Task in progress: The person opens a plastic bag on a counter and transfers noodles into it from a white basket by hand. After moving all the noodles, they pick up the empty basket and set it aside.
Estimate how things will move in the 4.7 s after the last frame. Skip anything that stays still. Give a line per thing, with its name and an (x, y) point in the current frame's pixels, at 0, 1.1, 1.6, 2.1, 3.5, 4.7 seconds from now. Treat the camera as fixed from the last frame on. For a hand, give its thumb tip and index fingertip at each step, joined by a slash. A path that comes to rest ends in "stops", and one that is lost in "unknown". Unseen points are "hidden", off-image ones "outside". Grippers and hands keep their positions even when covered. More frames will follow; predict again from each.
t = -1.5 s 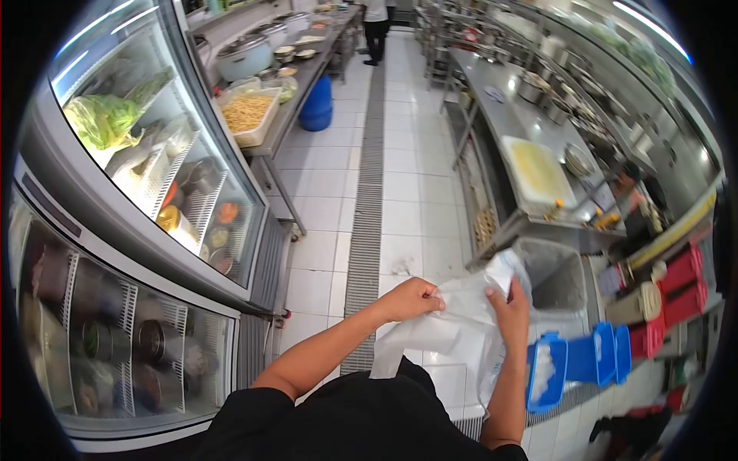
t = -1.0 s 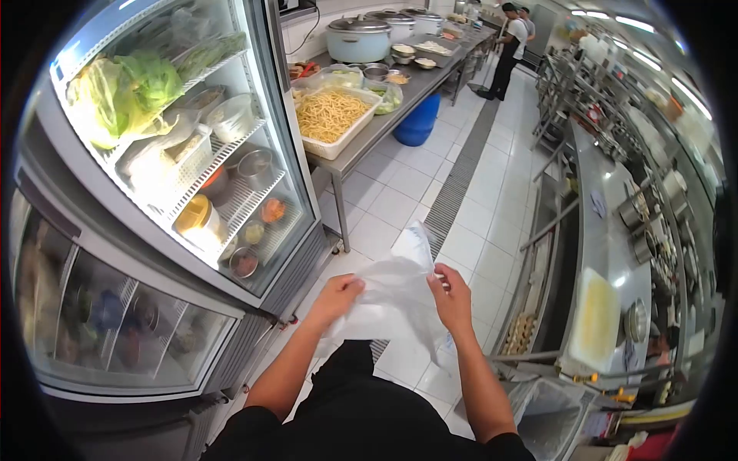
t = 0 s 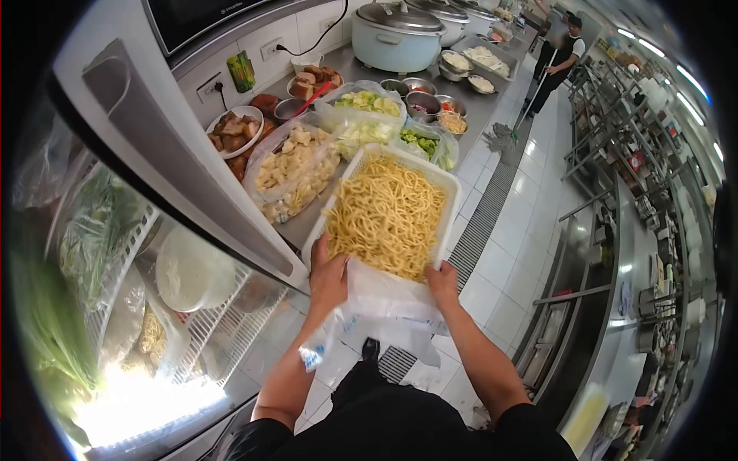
translucent plastic bag: (371, 313) (528, 396) (576, 417) (618, 401) (593, 398) (594, 405)
white plastic basket: (386, 217) (578, 378) (594, 425) stops
left hand: (348, 264)/(350, 258) (561, 349)/(560, 348) (609, 390)/(605, 392) (619, 364)/(612, 366) (602, 384)/(594, 383) (601, 391)/(597, 390)
right hand: (427, 269)/(426, 267) (554, 424)/(552, 422) (573, 453)/(569, 452) (597, 454)/(597, 452) (604, 384)/(600, 381) (607, 392)/(602, 390)

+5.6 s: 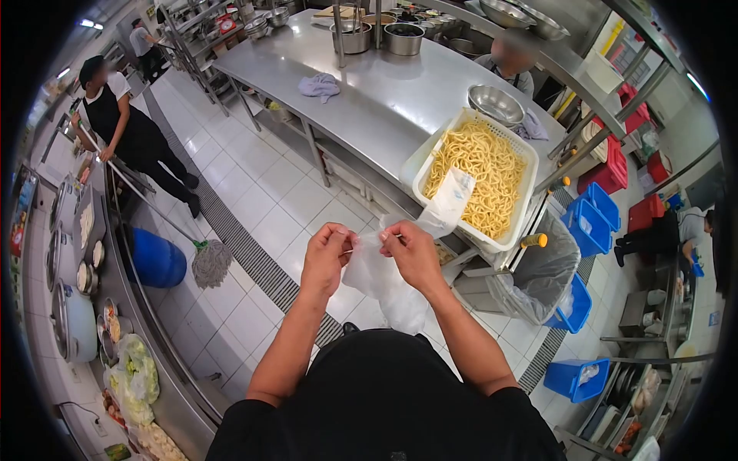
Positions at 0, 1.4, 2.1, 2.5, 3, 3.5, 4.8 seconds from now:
translucent plastic bag: (386, 265) (356, 209) (352, 226) (398, 246) (379, 160) (349, 125) (369, 97)
white plastic basket: (479, 179) (479, 179) (479, 179) (479, 179) (479, 179) (483, 194) (480, 157)
left hand: (344, 225)/(350, 232) (281, 173)/(299, 170) (320, 188)/(326, 184) (321, 211)/(341, 201) (305, 130)/(297, 99) (284, 96)/(291, 78) (356, 67)/(366, 57)
right hand: (383, 234)/(385, 237) (439, 232)/(437, 224) (398, 227)/(387, 219) (453, 272)/(438, 258) (425, 184)/(416, 175) (517, 209)/(521, 216) (387, 124)/(391, 120)

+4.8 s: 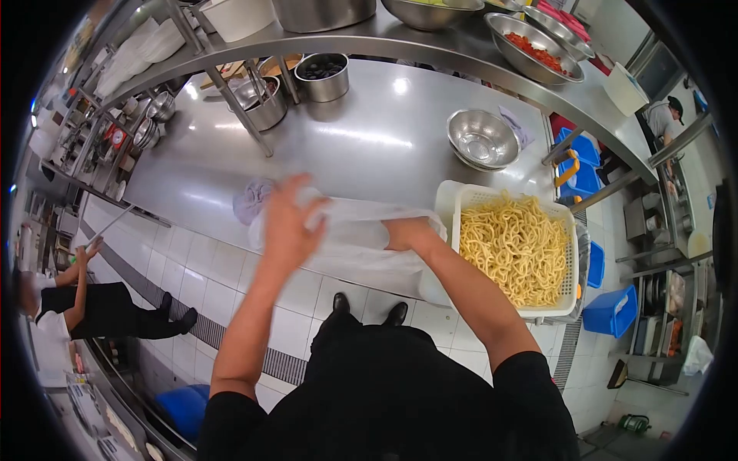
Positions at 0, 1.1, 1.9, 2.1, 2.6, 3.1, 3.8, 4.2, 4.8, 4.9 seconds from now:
translucent plastic bag: (352, 240) (359, 228) (377, 226) (379, 233) (372, 217) (386, 218) (398, 211) (395, 216) (385, 210) (386, 211)
handful of yellow noodles: hidden hidden hidden hidden (517, 228) (620, 199) (686, 110) (535, 35) (381, 216) (381, 216)
left hand: (319, 219)/(325, 197) (324, 219)/(334, 207) (336, 206)/(348, 201) (329, 209)/(338, 194) (316, 192)/(315, 179) (324, 211)/(336, 202) (350, 204)/(362, 181) (356, 197)/(371, 169) (337, 200)/(352, 168) (334, 204)/(349, 174)
right hand: (384, 252)/(381, 234) (367, 218)/(380, 211) (394, 243)/(398, 218) (488, 241)/(518, 210) (512, 237)/(526, 220) (633, 185)/(633, 173) unknown

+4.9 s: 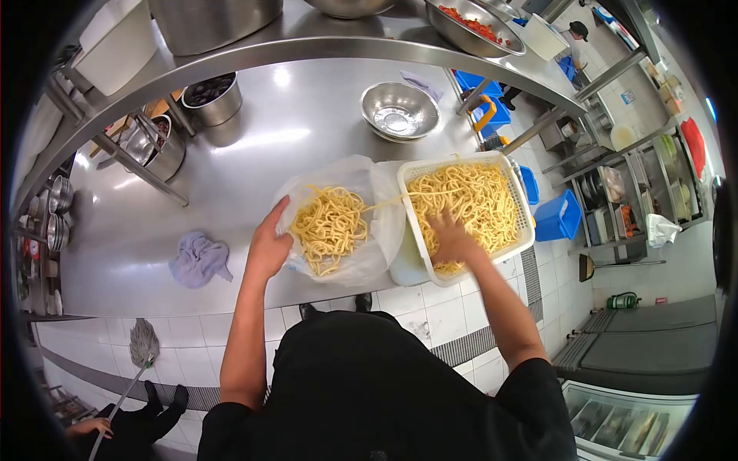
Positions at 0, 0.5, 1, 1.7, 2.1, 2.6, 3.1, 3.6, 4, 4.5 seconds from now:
translucent plastic bag: (340, 222) (342, 224) (350, 223) (342, 241) (334, 228) (339, 226) (340, 228) (341, 224) (340, 226) (327, 242)
handful of yellow noodles: hidden (453, 202) (582, 139) (383, 143) (330, 226) stops
handful of yellow noodles: hidden hidden hidden hidden hidden hidden (469, 189) (561, 148) (620, 98) (369, 160)
left hand: (285, 237)/(287, 198) (286, 244)/(288, 206) (293, 236)/(296, 195) (294, 228)/(292, 184) (276, 241)/(273, 197) (279, 245)/(277, 202) (282, 241)/(277, 197) (286, 234)/(284, 189) (289, 234)/(286, 187) (280, 239)/(277, 188)
right hand: (431, 255)/(430, 211) (465, 211)/(471, 192) (593, 127)/(589, 116) (376, 149)/(376, 111) (436, 236)/(432, 192) (435, 214)/(437, 196) (478, 192)/(476, 180) (577, 141)/(571, 124) (658, 77)/(645, 68) (377, 153)/(371, 124)

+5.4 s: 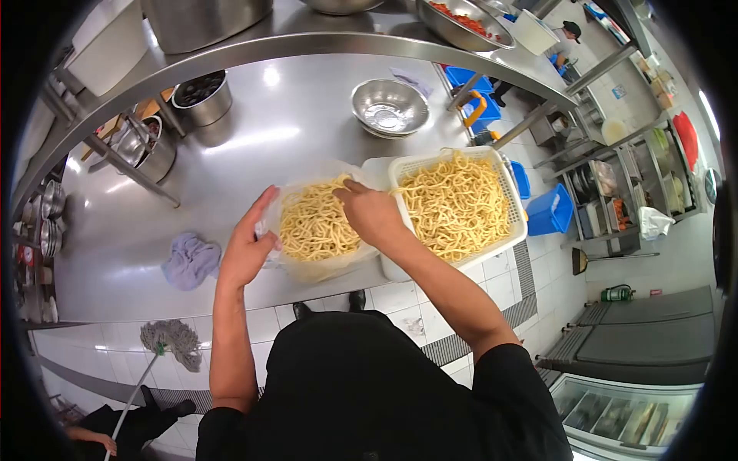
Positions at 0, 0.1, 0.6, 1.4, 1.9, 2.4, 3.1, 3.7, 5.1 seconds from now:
translucent plastic bag: (323, 225) (329, 221) (332, 217) (335, 215) (336, 219) (339, 222) (336, 229) (320, 239) (317, 230)
handful of yellow noodles: hidden hidden hidden (464, 188) (455, 189) (545, 177) (578, 86) (319, 215) (324, 214)
left hand: (271, 240)/(275, 190) (269, 239)/(273, 190) (268, 241)/(269, 192) (269, 237)/(270, 190) (275, 237)/(277, 189) (282, 236)/(286, 184) (291, 230)/(288, 177) (265, 230)/(262, 174) (250, 239)/(248, 186)
right hand: (354, 210)/(342, 195) (366, 195)/(368, 175) (447, 215)/(458, 182) (462, 194)/(470, 172) (468, 195)/(472, 178) (564, 157)/(558, 150) (636, 68)/(614, 49) (297, 233)/(288, 208) (351, 209)/(347, 183)

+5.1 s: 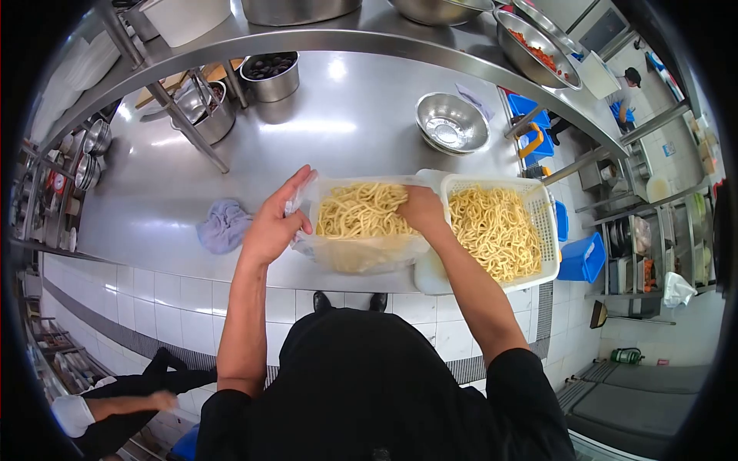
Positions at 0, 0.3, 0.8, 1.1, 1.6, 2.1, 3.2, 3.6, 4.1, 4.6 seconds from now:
translucent plastic bag: (363, 225) (382, 215) (379, 218) (383, 217) (380, 215) (374, 215) (384, 219) (385, 223) (370, 227) (351, 223)
handful of yellow noodles: hidden hidden hidden hidden hidden hidden (613, 170) (632, 126) (493, 89) (359, 208)
left hand: (299, 218)/(308, 167) (315, 203)/(326, 153) (314, 213)/(325, 162) (318, 211)/(329, 161) (308, 210)/(317, 161) (305, 210)/(314, 162) (327, 206)/(338, 158) (333, 209)/(343, 158) (321, 201)/(327, 150) (290, 208)/(294, 156)
right hand: (398, 213)/(399, 188) (341, 240)/(329, 219) (474, 247)/(478, 225) (457, 226)/(459, 206) (469, 233)/(466, 209) (506, 252)/(508, 235) (628, 161)/(626, 143) (665, 89)/(656, 71) outside (401, 211)/(403, 195)

